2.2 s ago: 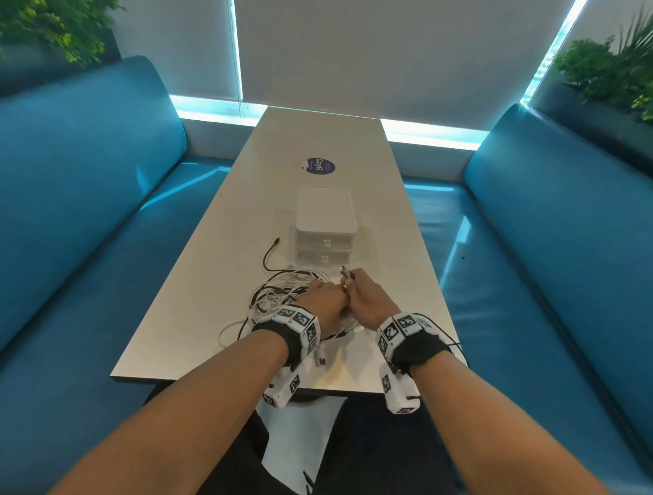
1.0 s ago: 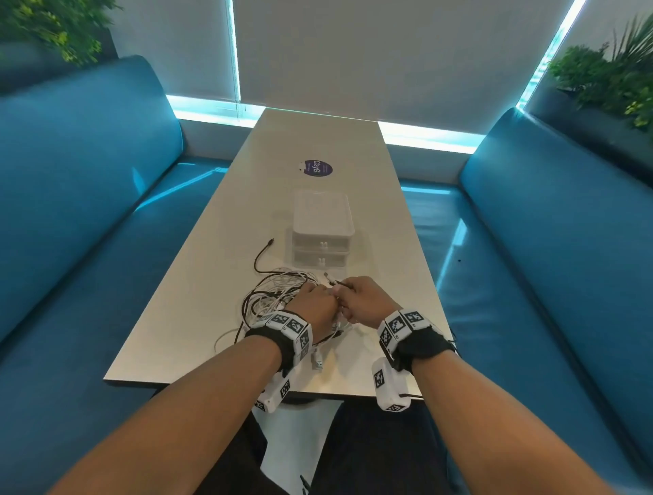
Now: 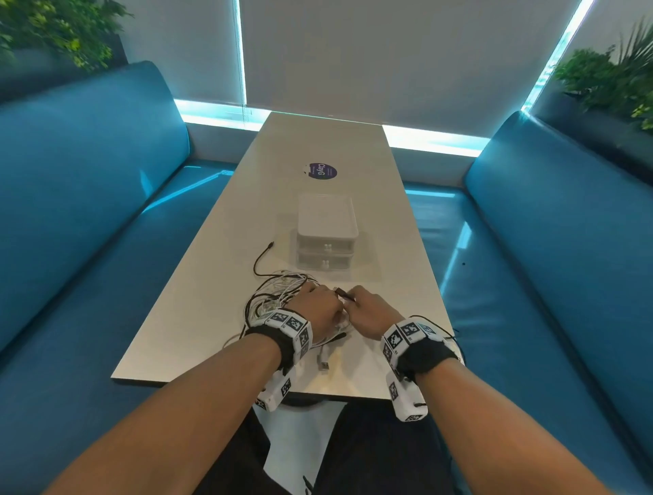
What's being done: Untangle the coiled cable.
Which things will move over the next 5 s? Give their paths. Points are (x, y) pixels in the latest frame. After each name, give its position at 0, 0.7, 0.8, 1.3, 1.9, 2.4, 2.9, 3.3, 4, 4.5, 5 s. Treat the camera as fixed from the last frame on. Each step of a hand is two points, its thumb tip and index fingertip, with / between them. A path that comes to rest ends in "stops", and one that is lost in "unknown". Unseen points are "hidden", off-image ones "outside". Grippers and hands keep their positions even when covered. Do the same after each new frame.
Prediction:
left hand: (338, 311)/(332, 318) (339, 310)/(334, 313) (340, 308)/(336, 312) (341, 307)/(334, 308) (338, 310)/(335, 309) (340, 306)/(335, 308) (337, 301)/(333, 307) (336, 306)/(334, 308) (331, 299)/(335, 303) (331, 299)/(338, 300) (322, 299)/(327, 307)
right hand: (351, 302)/(348, 301) (370, 304)/(372, 306) (374, 300)/(375, 302) (354, 306)/(351, 306) (347, 306)/(345, 309) (389, 296)/(389, 301) (356, 303)/(355, 308) (366, 293)/(366, 283) (392, 294)/(393, 298) (346, 302)/(343, 302) (386, 297)/(386, 293)

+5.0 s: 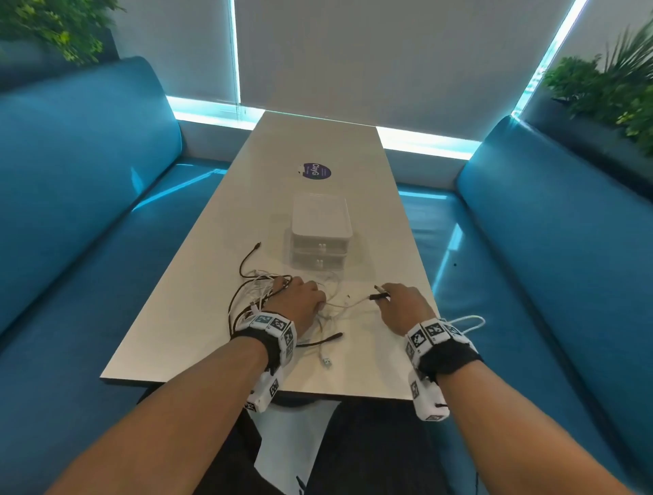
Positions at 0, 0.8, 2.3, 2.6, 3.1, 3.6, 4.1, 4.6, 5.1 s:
left hand: (315, 299)/(320, 307) (320, 303)/(325, 303) (319, 308)/(333, 302) (329, 302)/(327, 302) (307, 303)/(317, 300) (330, 301)/(329, 303) (330, 303)/(329, 305) (334, 298)/(332, 298) (324, 301)/(323, 306)
right hand: (379, 297)/(379, 293) (349, 303)/(348, 306) (344, 306)/(343, 310) (355, 307)/(351, 313) (400, 302)/(398, 305) (365, 308)/(365, 311) (380, 301)/(380, 306) (345, 285)/(340, 298) (370, 291)/(368, 296)

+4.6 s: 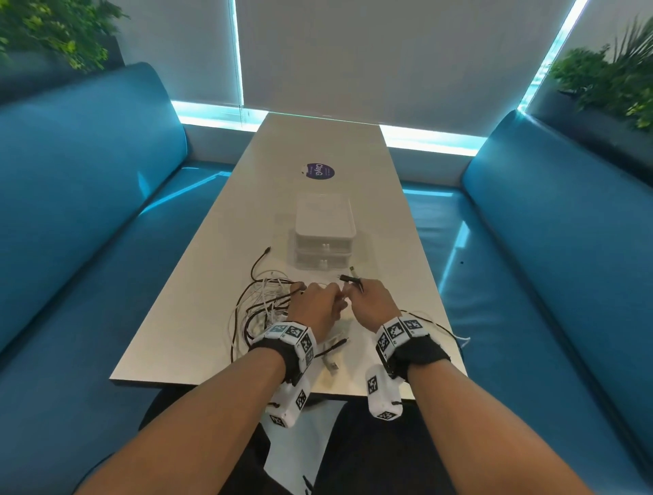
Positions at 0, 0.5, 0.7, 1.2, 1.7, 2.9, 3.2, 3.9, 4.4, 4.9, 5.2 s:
tangled black and white cables: (272, 304) (269, 303) (268, 302) (266, 304) (269, 305) (264, 307) (263, 306) stops
left hand: (339, 298)/(337, 298) (329, 301)/(328, 306) (328, 307)/(329, 313) (326, 314)/(328, 317) (334, 310)/(332, 314) (333, 309)/(328, 311) (321, 306)/(324, 312) (331, 303)/(331, 309) (326, 300)/(325, 304) (327, 298)/(324, 302) (320, 297)/(318, 298)
right hand: (349, 285)/(344, 298) (375, 290)/(372, 295) (379, 287)/(371, 295) (346, 296)/(347, 305) (365, 298)/(362, 298) (341, 310)/(344, 314) (373, 307)/(374, 305) (340, 306)/(344, 310) (377, 298)/(374, 297) (337, 303)/(339, 303) (378, 298)/(379, 301)

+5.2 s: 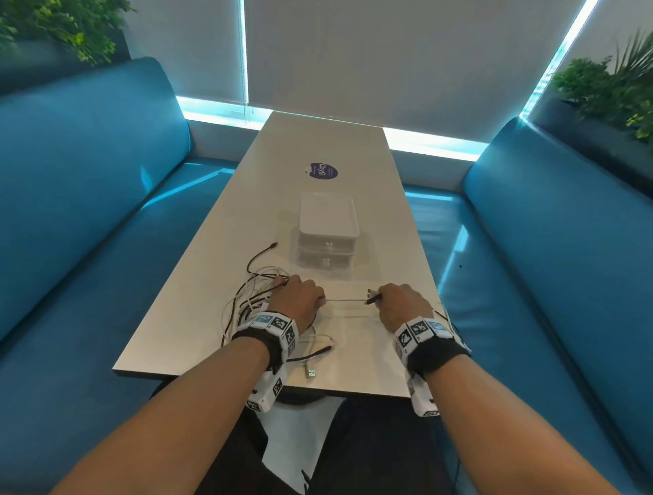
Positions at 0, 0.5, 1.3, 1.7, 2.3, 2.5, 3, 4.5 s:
left hand: (322, 294)/(320, 296) (329, 296)/(325, 301) (331, 303)/(330, 311) (334, 303)/(324, 307) (334, 317)/(326, 318) (330, 311)/(326, 310) (324, 314)/(327, 308) (321, 310)/(317, 306)
right hand: (379, 297)/(380, 300) (340, 300)/(342, 304) (348, 295)/(350, 284) (356, 302)/(361, 303) (402, 300)/(397, 302) (379, 293)/(385, 285) (351, 297)/(350, 299) (393, 313)/(390, 315)

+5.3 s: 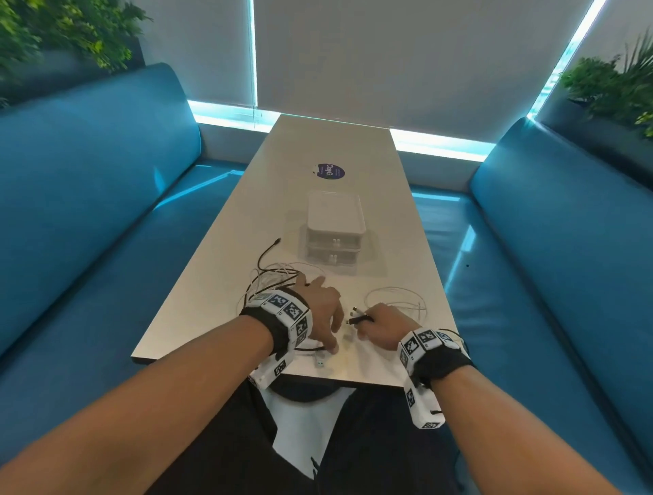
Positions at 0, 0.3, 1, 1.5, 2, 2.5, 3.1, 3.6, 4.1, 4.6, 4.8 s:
left hand: (334, 353)/(328, 334) (329, 331)/(327, 333) (345, 290)/(342, 298) (340, 304)/(335, 316) (343, 310)/(349, 317) (327, 305)/(333, 305) (338, 312)/(334, 314) (328, 307)/(324, 306) (340, 306)/(332, 308) stops
right hand: (361, 327)/(364, 336) (352, 312)/(352, 331) (350, 282)/(351, 291) (360, 291)/(360, 300) (354, 276)/(348, 282) (369, 282)/(363, 288) (362, 283)/(355, 289) (387, 294)/(390, 301) (354, 294)/(351, 296) (352, 295)/(349, 293) (349, 301)/(348, 308)

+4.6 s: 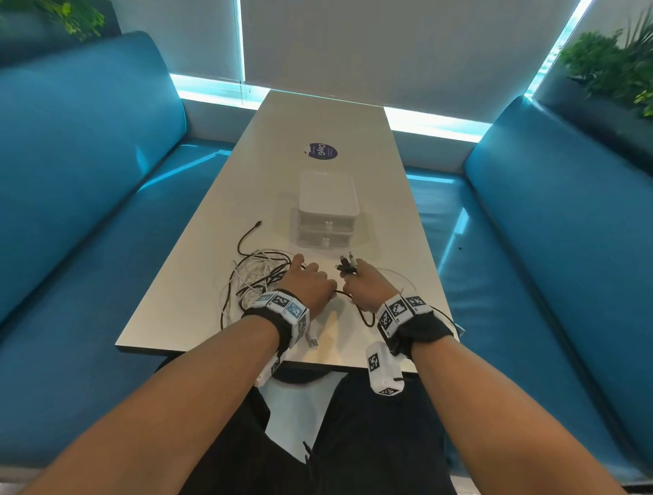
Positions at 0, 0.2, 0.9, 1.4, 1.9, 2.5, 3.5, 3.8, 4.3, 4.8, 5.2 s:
tangled black and white cables: (261, 279) (261, 279) (262, 274) (265, 276) (272, 274) (277, 279) (317, 289) (317, 290) (325, 287) (326, 278) (332, 288)
left hand: (331, 289)/(324, 291) (332, 288)/(325, 290) (319, 282)/(318, 279) (326, 284)/(323, 285) (317, 275)/(308, 277) (325, 278)/(325, 280) (321, 286)/(322, 267) (318, 276)/(313, 272) (329, 283)/(317, 272) (325, 277)/(331, 272) (340, 285)/(321, 290)
right hand: (346, 279)/(342, 277) (342, 285)/(341, 292) (372, 282)/(376, 282) (350, 279)/(350, 285) (365, 273)/(368, 275) (344, 280)/(343, 286) (388, 280)/(391, 283) (392, 284)/(394, 286) (380, 282)/(381, 289) (375, 281)/(384, 283) (370, 283)/(379, 287)

